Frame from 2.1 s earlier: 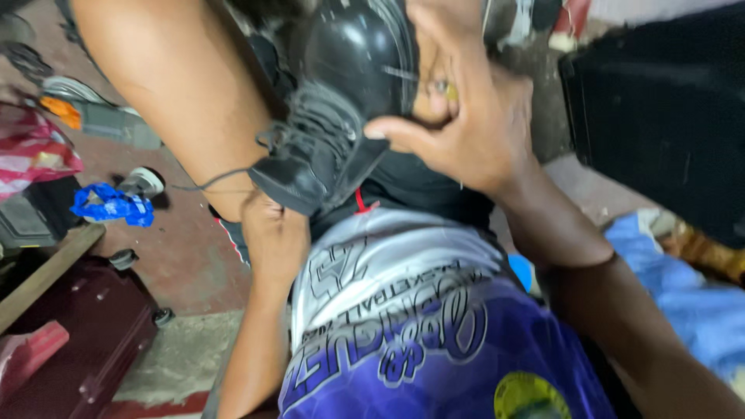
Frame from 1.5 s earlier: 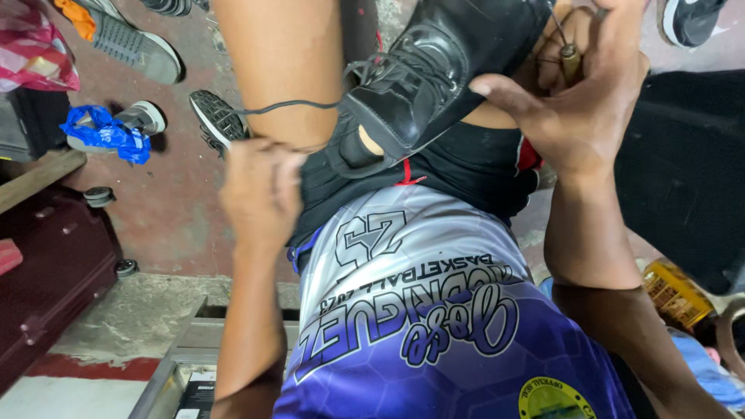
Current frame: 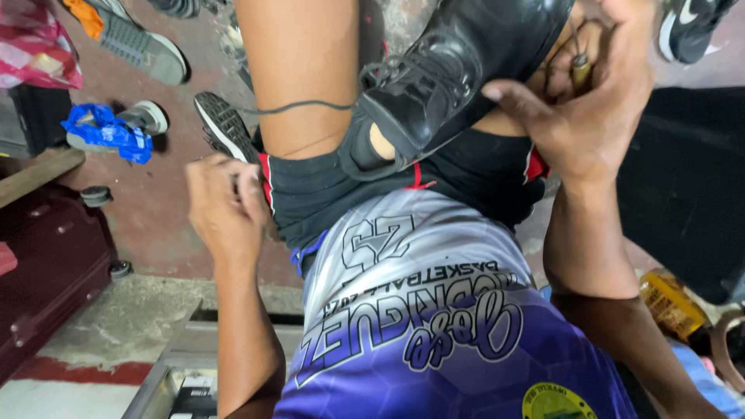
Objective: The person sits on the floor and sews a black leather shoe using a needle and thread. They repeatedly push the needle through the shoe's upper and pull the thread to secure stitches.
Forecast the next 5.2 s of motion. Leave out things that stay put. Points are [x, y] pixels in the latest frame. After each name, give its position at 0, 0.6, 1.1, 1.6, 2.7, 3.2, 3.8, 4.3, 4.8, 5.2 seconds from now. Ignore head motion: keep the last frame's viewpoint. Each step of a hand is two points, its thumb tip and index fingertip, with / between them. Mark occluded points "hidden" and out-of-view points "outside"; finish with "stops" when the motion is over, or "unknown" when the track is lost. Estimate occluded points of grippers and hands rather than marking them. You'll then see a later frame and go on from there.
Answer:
black leather shoe: [452, 72] [453, 64] [415, 82] [410, 74] [429, 69] [417, 74] [396, 88] [392, 91] [385, 91] [367, 101]
wooden-handled stitching awl: [580, 64] [583, 69] [582, 76] [559, 68] hidden hidden [557, 45] [562, 7] [561, 2] outside
dark sewing thread: [300, 148] [551, 72] [531, 76] [587, 33] outside outside outside outside hidden hidden
left hand: [248, 164]/[246, 162] [391, 131]/[394, 127] [374, 144]/[363, 118] [371, 154]/[385, 140] [411, 103]/[429, 89] [409, 98]/[417, 82] [392, 120]/[388, 97] [394, 129]/[391, 106] [390, 137]/[386, 114] [377, 156]/[371, 136]
right hand: [493, 91]/[572, 15] [485, 90]/[597, 3] [515, 99]/[573, 39] [509, 41]/[543, 51] outside outside [577, 64]/[577, 24] [608, 43]/outside [588, 22]/[579, 6] outside

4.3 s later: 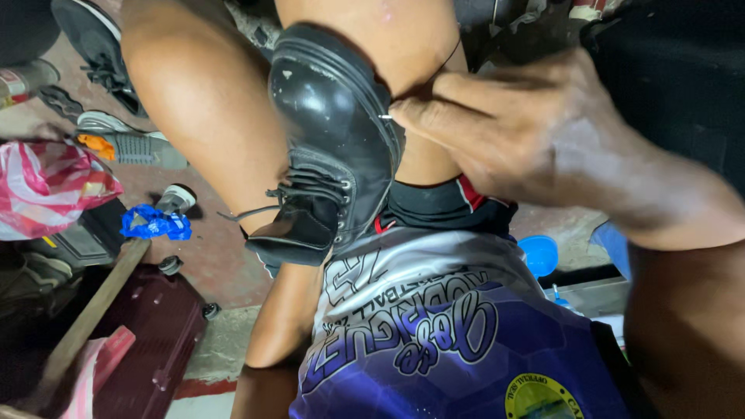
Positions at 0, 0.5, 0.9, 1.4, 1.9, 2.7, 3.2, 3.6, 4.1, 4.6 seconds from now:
black leather shoe: [335, 149] [329, 152] [320, 161] [342, 175] [358, 146] [357, 142] [327, 149] [397, 120] [373, 127] [374, 117]
wooden-handled stitching awl: [391, 118] [383, 123] [330, 119] [318, 146] [298, 142] [298, 138] [423, 96] [520, 63] [508, 83] [448, 111]
dark sewing thread: [449, 56] hidden hidden hidden hidden hidden hidden [274, 230] [287, 268] [261, 217]
left hand: [348, 181]/[340, 160] [347, 188]/[338, 169] [344, 206]/[335, 189] [353, 237]/[348, 218] [382, 219]/[375, 194] [382, 212]/[378, 192] [359, 240]/[362, 224] [202, 273]/[183, 270] [262, 307]/[260, 294] [363, 177]/[367, 166]
right hand: [447, 125]/[410, 107] [414, 127]/[399, 121] [369, 126]/[350, 112] [369, 145]/[345, 127] [353, 137]/[299, 126] [313, 135]/[318, 124] [356, 119]/[364, 108] [493, 62]/[508, 67] [466, 80]/[478, 88] [474, 119]/[469, 110]

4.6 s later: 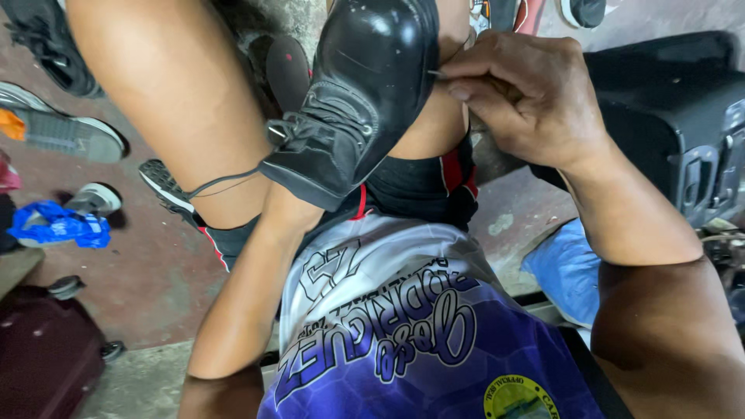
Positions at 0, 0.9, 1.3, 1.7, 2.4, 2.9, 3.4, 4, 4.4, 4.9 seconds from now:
black leather shoe: [355, 99] [340, 127] [337, 128] [334, 141] [338, 131] [378, 109] [382, 51] [340, 105] [332, 110] [352, 106]
wooden-handled stitching awl: [440, 74] [440, 103] [436, 107] [428, 117] [481, 108] [504, 133] [469, 115] [489, 101] [504, 91] [525, 76]
dark sewing thread: [227, 189] [465, 72] [467, 71] [458, 85] [438, 106] [444, 110] [445, 93] [459, 84] [447, 134] [454, 69]
left hand: [340, 156]/[344, 148] [332, 156]/[336, 153] [332, 149]/[335, 146] [344, 151]/[346, 148] [334, 163]/[334, 160] [448, 153]/[443, 127] [423, 120]/[421, 82] [440, 143]/[452, 54] [437, 146]/[433, 62] [238, 200]/[217, 174]
right hand: [462, 83]/[459, 73] [449, 108]/[446, 97] [446, 114]/[446, 105] [440, 122]/[442, 111] [451, 108]/[493, 98] [467, 134]/[510, 133] [438, 121]/[449, 111] unknown

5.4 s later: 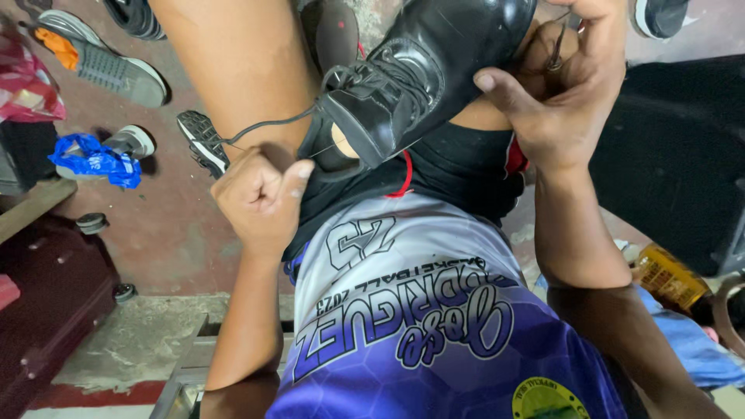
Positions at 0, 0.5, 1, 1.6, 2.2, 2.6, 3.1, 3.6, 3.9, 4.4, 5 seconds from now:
black leather shoe: [417, 76] [419, 79] [417, 75] [381, 86] [396, 83] [472, 41] [503, 21] [475, 55] [475, 55] [457, 75] [454, 54]
wooden-handled stitching awl: [555, 64] [550, 65] [588, 105] [609, 82] [618, 43] [626, 12] outside [641, 24] [643, 50] [506, 53] [521, 35]
dark sewing thread: [320, 151] [274, 151] [549, 50] [515, 77] [475, 91] outside outside [557, 37] [564, 37] [575, 37] hidden
left hand: [297, 164]/[266, 198] [202, 189]/[194, 185] [363, 141]/[364, 137] [338, 151]/[339, 140] [359, 159]/[355, 159] [465, 80]/outside [546, 55]/outside [262, 129]/[277, 126] [272, 73]/outside [468, 72]/outside [477, 53]/outside
right hand: [487, 77]/[556, 7] [499, 79]/[555, 21] [521, 137]/[617, 5] [558, 78]/[571, 84] [459, 33]/[498, 42] outside/[583, 32] outside outside/[598, 11] [678, 2]/outside [525, 71]/[518, 44] [557, 64]/[540, 33]

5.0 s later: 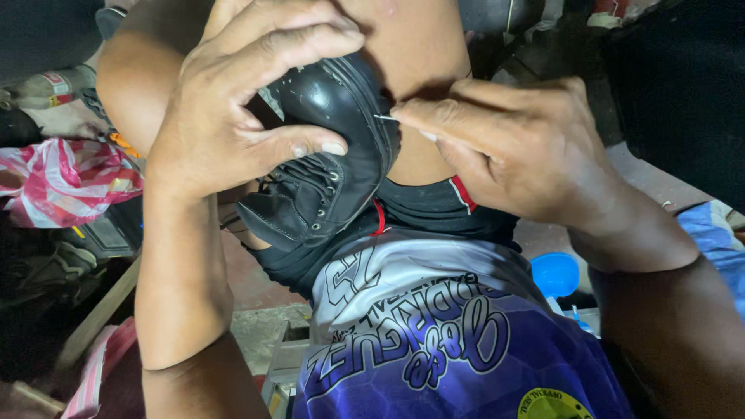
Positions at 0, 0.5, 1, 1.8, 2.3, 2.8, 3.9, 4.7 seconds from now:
black leather shoe: [328, 157] [327, 172] [322, 161] [305, 119] [352, 107] [360, 105] [351, 130] [356, 134]
wooden-handled stitching awl: [391, 118] [394, 128] [384, 117] [412, 82] [497, 50] [514, 63] [493, 148] [451, 134]
dark sewing thread: hidden hidden hidden hidden [208, 193] [297, 228] [499, 82] [505, 87]
left hand: [342, 156]/[338, 53] [350, 164]/[335, 51] [341, 155]/[321, 42] [260, 143]/[202, 64] [274, 203]/[244, 197] [237, 258]/[250, 250] [331, 161]/[335, 148] [322, 152]/[327, 141]
right hand: [440, 128]/[405, 113] [424, 123]/[403, 118] [418, 127]/[405, 114] [394, 93]/[409, 80] [453, 58]/[461, 57] [471, 59]/[464, 58] [460, 143]/[456, 133] [463, 142]/[463, 136]

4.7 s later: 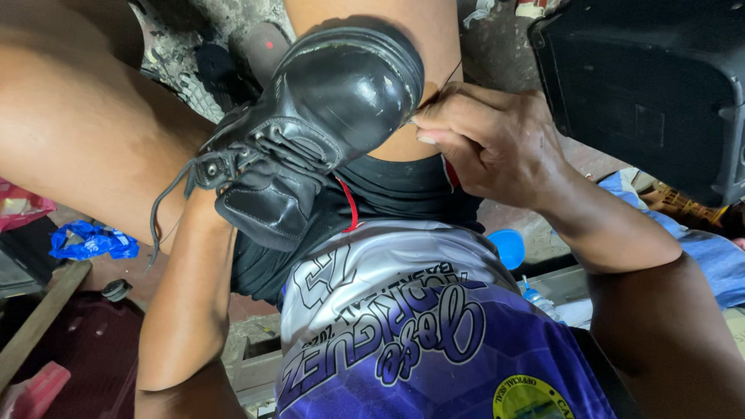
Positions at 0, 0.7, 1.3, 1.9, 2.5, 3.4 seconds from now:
black leather shoe: [309, 130] [301, 129] [297, 132] [301, 117] [309, 128] [313, 146]
wooden-handled stitching awl: [414, 121] [408, 121] [403, 124] [416, 108] [534, 75] [517, 120]
dark sewing thread: [449, 77] [448, 72] [337, 136] [184, 224] [430, 99] [447, 99]
left hand: [275, 151]/[279, 139] [279, 144]/[284, 132] [279, 159]/[286, 147] [282, 147]/[290, 135] [247, 214]/[258, 190] [450, 147]/[445, 130]
right hand: [427, 129]/[427, 123] [425, 123]/[420, 119] [415, 133]/[413, 126] [401, 122]/[437, 104] [490, 87]/[531, 80] [463, 125]/[514, 125]

